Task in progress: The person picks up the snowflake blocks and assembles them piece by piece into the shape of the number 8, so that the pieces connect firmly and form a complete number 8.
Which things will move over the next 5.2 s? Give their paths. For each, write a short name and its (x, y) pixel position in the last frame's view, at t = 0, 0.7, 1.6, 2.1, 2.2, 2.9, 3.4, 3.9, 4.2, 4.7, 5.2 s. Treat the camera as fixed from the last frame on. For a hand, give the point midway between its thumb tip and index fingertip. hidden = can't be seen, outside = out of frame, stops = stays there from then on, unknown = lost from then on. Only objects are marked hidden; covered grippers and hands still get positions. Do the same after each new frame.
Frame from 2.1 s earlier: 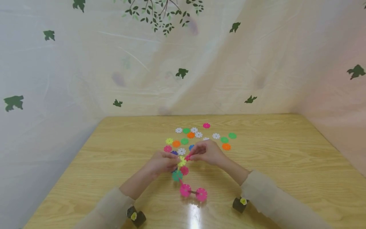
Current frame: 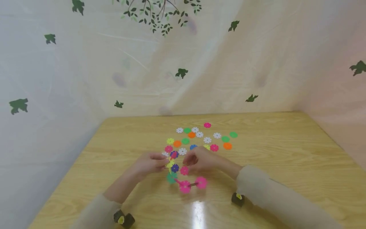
multicolored snowflake block chain: (172, 177) (172, 179) (179, 174) (182, 170) (182, 170) (182, 173) (187, 172) (195, 182) (196, 185) (194, 188) (193, 188)
pink snowflake block: (174, 155) (176, 157) (184, 154) (188, 150) (188, 150) (190, 154) (189, 152) (190, 161) (189, 165) (187, 168) (185, 169)
pink snowflake block: (184, 170) (189, 173) (195, 158) (195, 147) (195, 147) (197, 151) (194, 149) (194, 154) (192, 157) (190, 160) (187, 161)
left hand: (170, 161) (172, 162) (179, 157) (182, 154) (183, 154) (186, 157) (184, 156) (187, 165) (187, 159) stops
right hand: (186, 167) (189, 172) (195, 155) (195, 145) (195, 144) (196, 150) (195, 146) (195, 151) (192, 154) (193, 154) (210, 143)

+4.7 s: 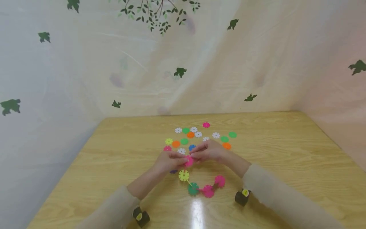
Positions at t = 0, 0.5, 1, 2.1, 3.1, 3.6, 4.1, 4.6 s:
multicolored snowflake block chain: (193, 189) (193, 189) (193, 190) (194, 191) (194, 190) (195, 191) (193, 191) (210, 186)
pink snowflake block: (186, 169) (184, 170) (184, 171) (184, 172) (184, 172) (185, 172) (185, 172) (193, 175)
pink snowflake block: (213, 148) (213, 148) (212, 148) (199, 157) (192, 158) stops
right hand: (192, 155) (209, 143) (211, 147) (198, 157) (193, 159) stops

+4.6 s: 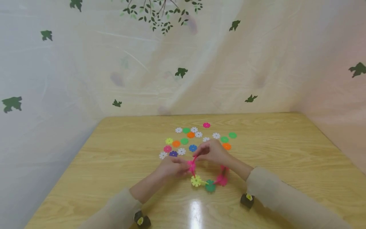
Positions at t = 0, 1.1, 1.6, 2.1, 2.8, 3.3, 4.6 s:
multicolored snowflake block chain: (210, 186) (209, 187) (208, 187) (209, 188) (209, 189) (208, 193) (217, 190)
pink snowflake block: (194, 174) (192, 176) (192, 176) (192, 176) (192, 177) (193, 178) (197, 187)
pink snowflake block: (192, 167) (190, 168) (190, 168) (190, 168) (190, 168) (192, 171) (192, 180)
pink snowflake block: (194, 159) (193, 161) (193, 161) (194, 161) (194, 161) (196, 163) (192, 173)
orange snowflake block: (226, 146) (226, 146) (224, 150) (212, 153) (200, 155) (201, 159) (195, 165)
right hand: (195, 158) (226, 146) (224, 150) (213, 151) (202, 154) (202, 158) (200, 158)

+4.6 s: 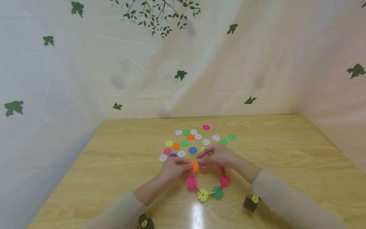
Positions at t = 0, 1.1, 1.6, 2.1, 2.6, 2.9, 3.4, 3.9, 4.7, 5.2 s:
multicolored snowflake block chain: (217, 192) (218, 193) (217, 193) (218, 192) (217, 193) (218, 196) (223, 185) (221, 188) stops
yellow snowflake block: (203, 149) (205, 153) (205, 160) (201, 160) (199, 162) (199, 163) (196, 164) stops
right hand: (200, 159) (207, 154) (206, 158) (205, 159) (202, 163) (202, 163) (199, 162) (198, 163) (197, 167) (196, 165)

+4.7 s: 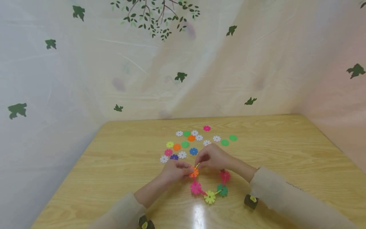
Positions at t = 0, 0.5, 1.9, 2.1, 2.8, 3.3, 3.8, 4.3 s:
pink snowflake block: (203, 193) (203, 193) (199, 192) (199, 193) (201, 193) (200, 198) (199, 199) (197, 196)
pink snowflake block: (196, 188) (196, 188) (193, 186) (193, 187) (195, 188) (193, 193) (191, 194) (190, 190)
pink snowflake block: (195, 180) (195, 180) (192, 178) (193, 178) (194, 181) (192, 185) (190, 186) (189, 183)
blue snowflake block: (194, 151) (194, 151) (194, 151) (194, 151) (194, 151) (194, 151) (194, 157) (197, 160)
right hand: (198, 168) (197, 166) (196, 164) (196, 164) (198, 160) (194, 151) (194, 156) (197, 157)

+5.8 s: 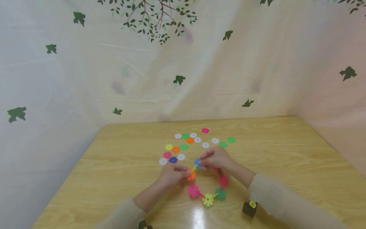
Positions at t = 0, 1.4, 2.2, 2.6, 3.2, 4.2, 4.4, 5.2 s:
multicolored snowflake block chain: (221, 194) (227, 189) (226, 188) (225, 193) (224, 193) (224, 194) (225, 194) (226, 189)
pink snowflake block: (201, 195) (214, 203) (212, 201) (209, 206) (208, 205) (209, 206) (209, 206) (215, 205)
pink snowflake block: (194, 191) (206, 202) (204, 200) (201, 205) (200, 204) (200, 204) (201, 204) (206, 206)
pink snowflake block: (192, 183) (200, 195) (198, 193) (196, 197) (195, 197) (195, 197) (196, 197) (199, 200)
orange snowflake block: (191, 176) (195, 188) (193, 187) (191, 191) (191, 189) (191, 189) (192, 189) (194, 193)
yellow snowflake block: (194, 169) (195, 179) (194, 178) (192, 182) (191, 180) (192, 180) (193, 180) (194, 185)
blue snowflake block: (198, 163) (195, 172) (194, 170) (193, 175) (192, 174) (193, 174) (194, 174) (193, 177)
green snowflake block: (223, 144) hidden (221, 143) (220, 152) (208, 161) (197, 169) stops
right hand: (200, 162) (215, 143) (221, 144) (221, 151) (210, 160) (201, 169) (201, 168) (206, 145)

